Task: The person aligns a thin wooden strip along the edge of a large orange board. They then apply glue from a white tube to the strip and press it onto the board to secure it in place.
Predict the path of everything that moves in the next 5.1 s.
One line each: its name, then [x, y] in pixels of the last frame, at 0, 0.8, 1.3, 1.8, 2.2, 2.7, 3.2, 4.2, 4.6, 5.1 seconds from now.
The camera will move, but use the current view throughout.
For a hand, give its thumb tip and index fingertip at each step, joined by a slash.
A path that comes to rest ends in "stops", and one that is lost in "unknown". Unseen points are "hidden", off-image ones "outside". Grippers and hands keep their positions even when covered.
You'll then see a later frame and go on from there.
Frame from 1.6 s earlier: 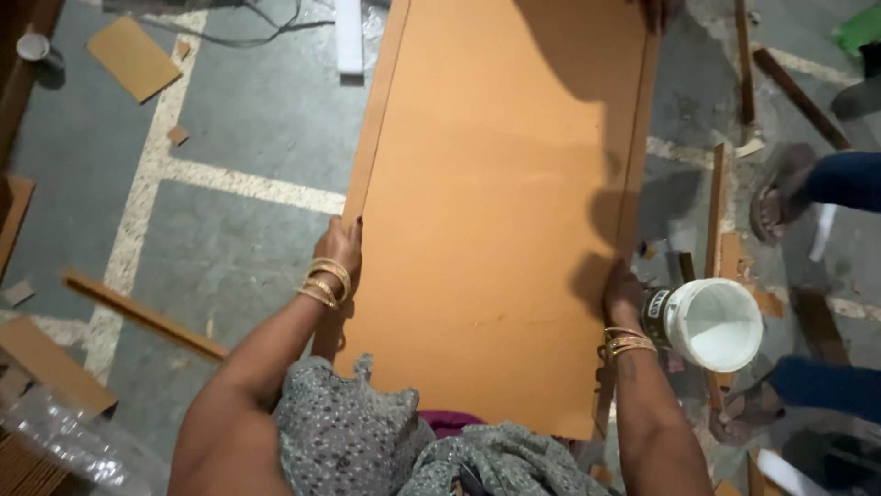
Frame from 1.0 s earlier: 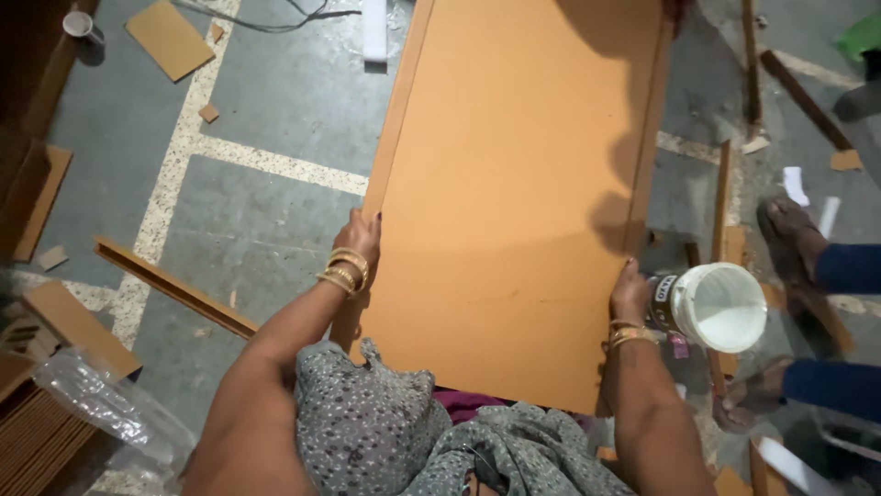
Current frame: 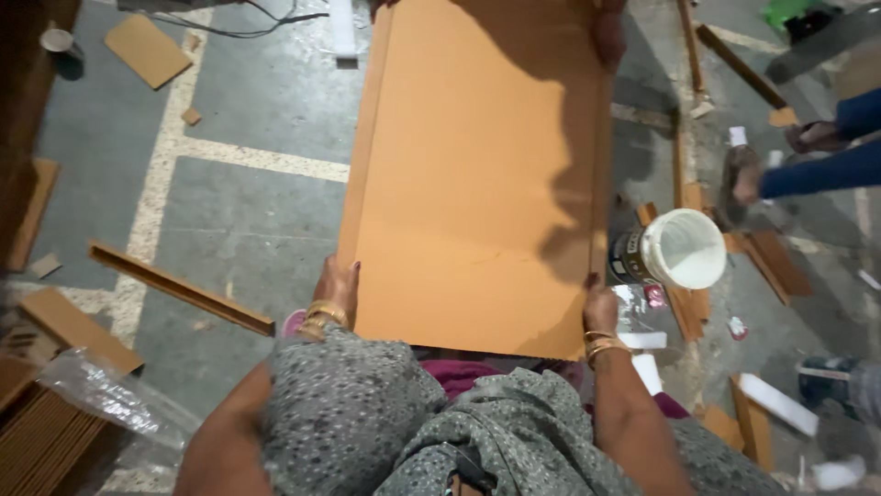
left hand: [357, 262]/[341, 259] [355, 293]/[341, 280] [326, 235]/[310, 243] [360, 207]/[341, 211] [352, 178]/[334, 185] [358, 119]/[342, 131] [358, 98]/[345, 112] [348, 222]/[331, 234] [340, 253]/[324, 272] [357, 224]/[335, 237]
right hand: [595, 267]/[589, 285] [593, 275]/[590, 290] [579, 253]/[570, 268] [609, 247]/[602, 263] [600, 214]/[597, 235] [618, 176]/[615, 204] [627, 172]/[618, 205] [600, 258]/[607, 277] [595, 262]/[601, 279] [610, 245]/[619, 256]

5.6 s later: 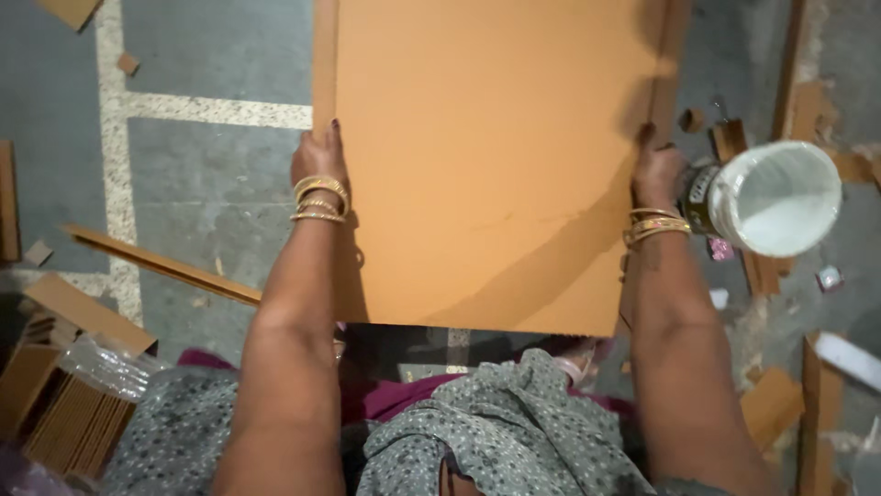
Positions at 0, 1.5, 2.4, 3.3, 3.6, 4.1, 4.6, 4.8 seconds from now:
left hand: [334, 121]/[321, 139] [319, 192]/[307, 209] [329, 135]/[312, 153] [338, 69]/[322, 88] [318, 103]/[308, 130] [319, 211]/[311, 230] [316, 200]/[309, 218] [317, 174]/[309, 193]
right hand: [646, 121]/[655, 148] [604, 188]/[614, 207] [632, 130]/[642, 159] [656, 81]/[663, 110] [636, 127]/[637, 144] [617, 214]/[623, 230] [624, 215]/[627, 233] [639, 189]/[631, 213]

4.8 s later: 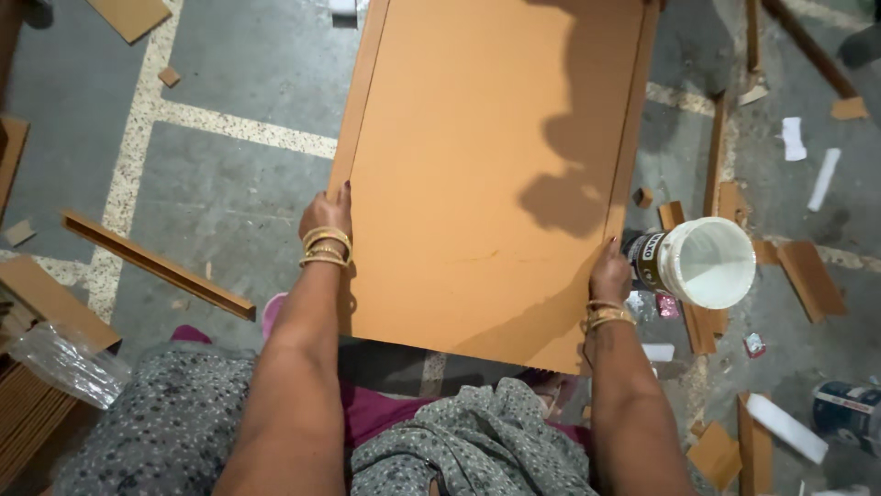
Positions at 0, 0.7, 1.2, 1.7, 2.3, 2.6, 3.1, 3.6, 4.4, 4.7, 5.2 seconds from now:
left hand: [347, 185]/[332, 203] [374, 87]/[353, 107] [376, 91]/[354, 105] [341, 199]/[324, 214] [337, 197]/[321, 215] [341, 164]/[326, 184] [356, 112]/[341, 133] [352, 125]/[335, 142] [332, 209]/[317, 224] [329, 194]/[318, 210] [344, 130]/[334, 152]
right hand: [614, 237]/[605, 260] [638, 151]/[633, 178] [632, 156]/[631, 179] [592, 242]/[594, 263] [599, 243]/[595, 269] [605, 213]/[600, 238] [621, 167]/[616, 198] [610, 188]/[614, 205] [593, 262]/[594, 281] [600, 244]/[598, 268] [612, 182]/[614, 198]

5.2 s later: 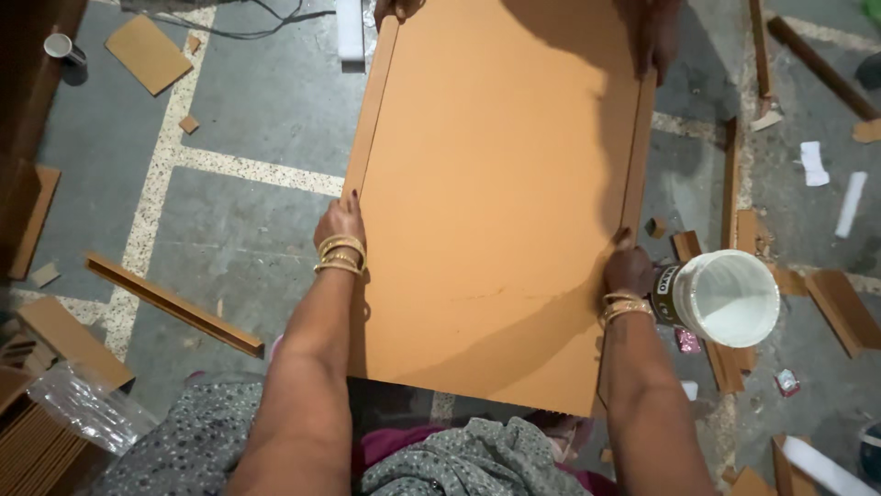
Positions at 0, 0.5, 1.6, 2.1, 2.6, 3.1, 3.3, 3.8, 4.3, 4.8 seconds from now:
left hand: [354, 192]/[344, 211] [373, 155]/[359, 173] [338, 278]/[326, 297] [347, 230]/[332, 247] [370, 170]/[352, 188] [375, 155]/[357, 170] [357, 201]/[340, 223] [342, 257]/[331, 275] [343, 246]/[332, 265] [374, 193]/[357, 212]
right hand: [625, 233]/[627, 246] [630, 208]/[635, 230] [604, 321]/[611, 339] [609, 278]/[612, 303] [625, 216]/[634, 241] [632, 218]/[640, 240] [615, 251]/[620, 280] [609, 287]/[614, 312] [610, 271]/[620, 293] [629, 226]/[633, 256]

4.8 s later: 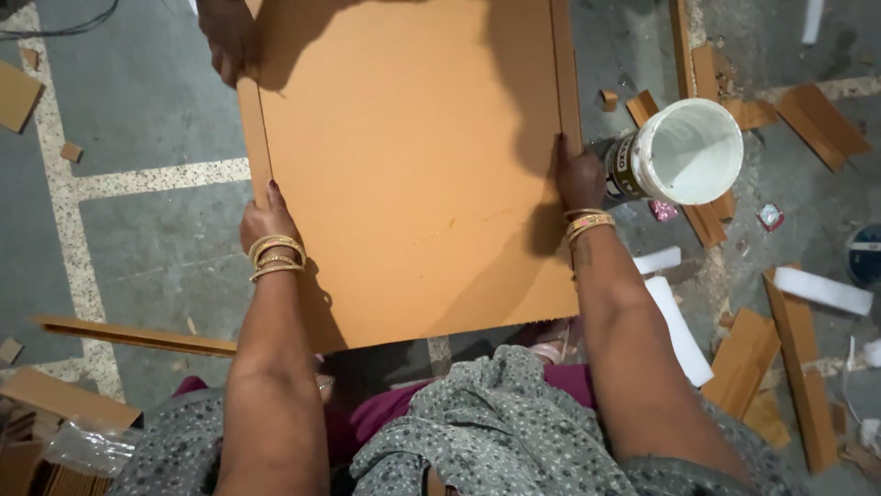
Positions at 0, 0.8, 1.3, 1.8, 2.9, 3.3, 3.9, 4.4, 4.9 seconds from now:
left hand: [272, 183]/[267, 205] [239, 205]/[229, 224] [253, 257]/[244, 278] [248, 233]/[244, 259] [256, 198]/[247, 220] [249, 214]/[239, 232] [279, 313]/[275, 325] [278, 293]/[278, 307] [260, 226]/[259, 245]
right hand: [560, 135]/[574, 164] [541, 168]/[560, 181] [538, 237]/[556, 242] [536, 237]/[559, 235] [561, 155]/[571, 168] [561, 180]/[574, 189] [569, 254]/[584, 268] [575, 242]/[590, 265] [566, 174]/[580, 197]

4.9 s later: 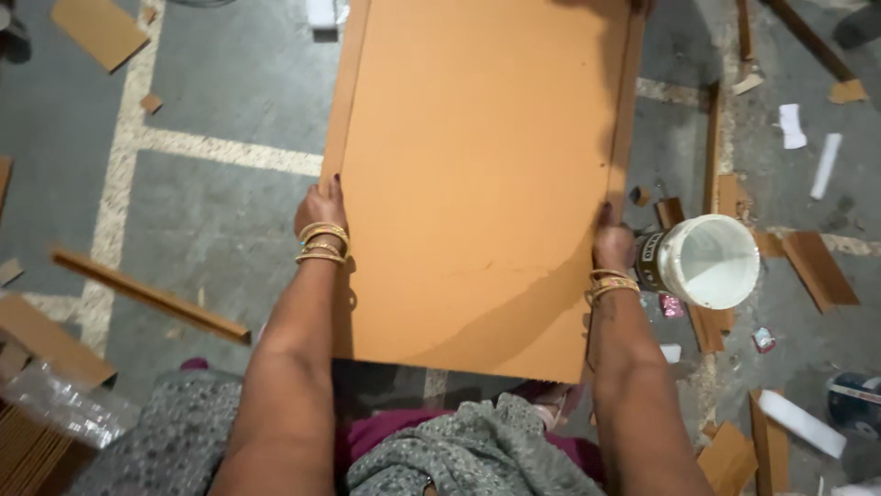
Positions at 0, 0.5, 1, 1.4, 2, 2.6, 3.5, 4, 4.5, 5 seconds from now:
thin brown L-shaped edge strip: [151, 295] [151, 295] [151, 295] [151, 295] [151, 295] [151, 295] [193, 280] [505, 182] [589, 290] [534, 274]
left hand: [337, 177]/[325, 196] [340, 149]/[324, 166] [316, 201]/[304, 224] [327, 231]/[323, 249] [332, 251]/[318, 265] [260, 274]/[238, 287] [262, 266]/[264, 280] [440, 262]/[430, 242] [471, 280]/[456, 246] [503, 253]/[496, 226]
right hand: [606, 205]/[611, 232] [597, 177]/[604, 193] [580, 229]/[586, 247] [590, 255]/[589, 279] [590, 282]/[593, 298] [517, 275]/[561, 264] [501, 273]/[548, 261] [507, 259]/[511, 248] [619, 280]/[606, 260] [581, 279]/[565, 260]

